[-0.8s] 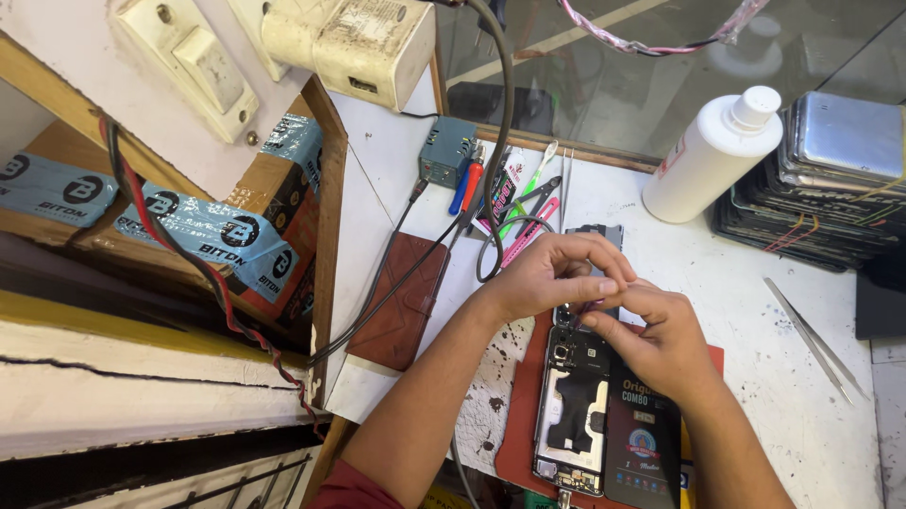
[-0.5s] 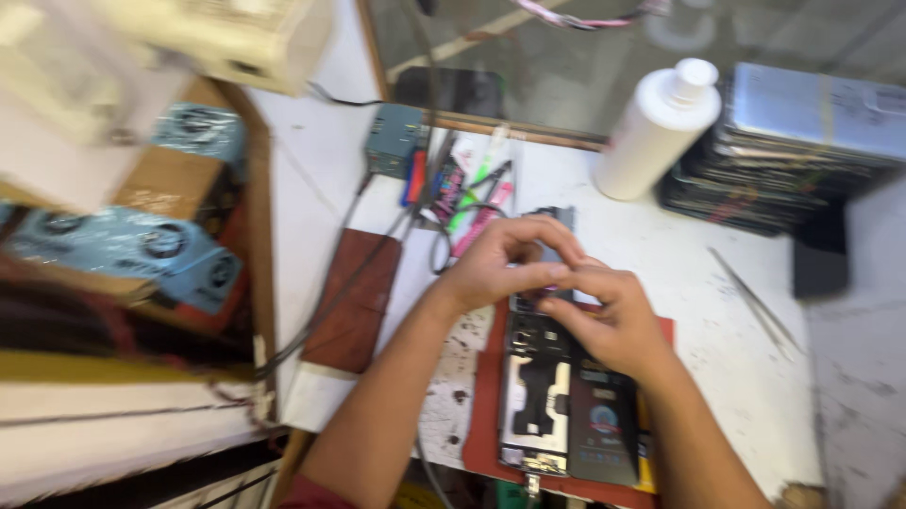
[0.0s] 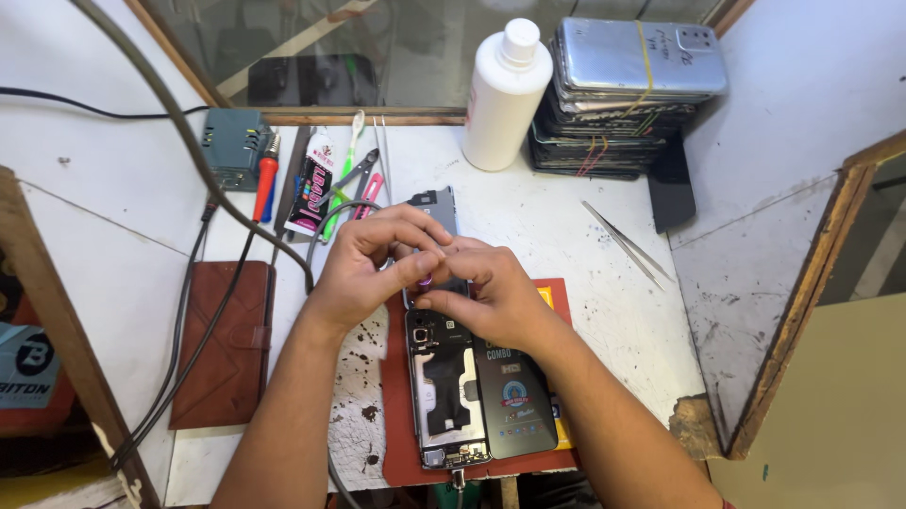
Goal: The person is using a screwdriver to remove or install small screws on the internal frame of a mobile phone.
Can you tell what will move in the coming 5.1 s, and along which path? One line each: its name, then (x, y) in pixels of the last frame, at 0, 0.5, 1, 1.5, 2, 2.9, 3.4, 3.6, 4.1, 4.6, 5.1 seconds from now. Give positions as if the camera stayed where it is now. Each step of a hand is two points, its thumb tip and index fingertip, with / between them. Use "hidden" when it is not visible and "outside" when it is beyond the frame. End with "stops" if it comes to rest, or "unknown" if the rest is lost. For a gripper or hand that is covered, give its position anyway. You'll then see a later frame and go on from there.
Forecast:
left hand: (433, 266)/(438, 258) (431, 275)/(434, 271) (428, 280)/(425, 268) (436, 303)/(428, 274) (432, 306)/(427, 281) (427, 301)/(430, 283) (427, 310)/(429, 279) (426, 312)/(425, 284) (425, 309)/(421, 284) (425, 314)/(419, 288) (423, 301)/(429, 283)
right hand: (424, 306)/(428, 289) (423, 307)/(421, 287) (418, 310)/(425, 289) (420, 309)/(438, 286) (418, 302)/(418, 287) (413, 310)/(418, 287) (412, 309)/(417, 288) (410, 309)/(414, 290) (410, 312)/(410, 287) (407, 319)/(412, 292) (414, 306)/(418, 289)

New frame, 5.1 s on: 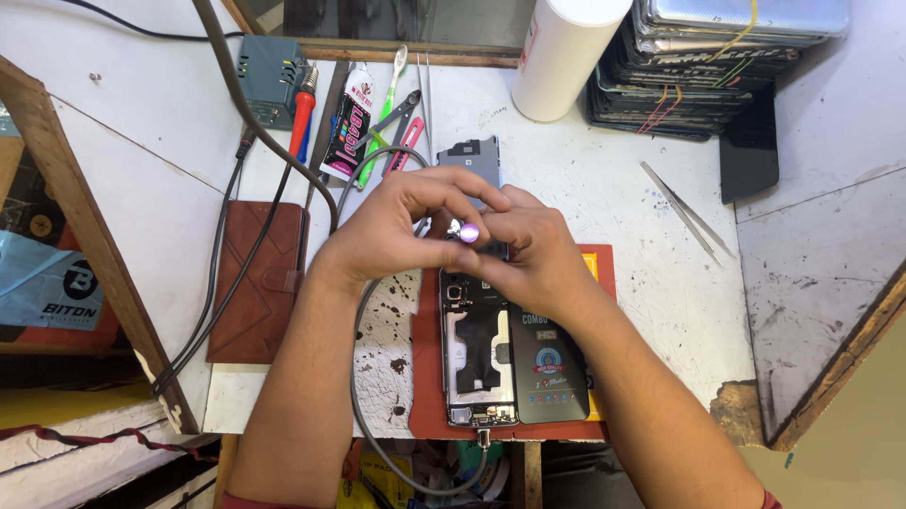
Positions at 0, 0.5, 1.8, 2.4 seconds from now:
small screwdriver with purple cap: (469, 235) (472, 237) (472, 243) (505, 228)
left hand: (469, 258)/(477, 239) (472, 260)/(482, 237) (474, 264)/(479, 247) (439, 197)/(459, 200)
right hand: (457, 263)/(462, 245) (456, 267)/(456, 248) (455, 279)/(460, 252) (479, 256)/(485, 240)

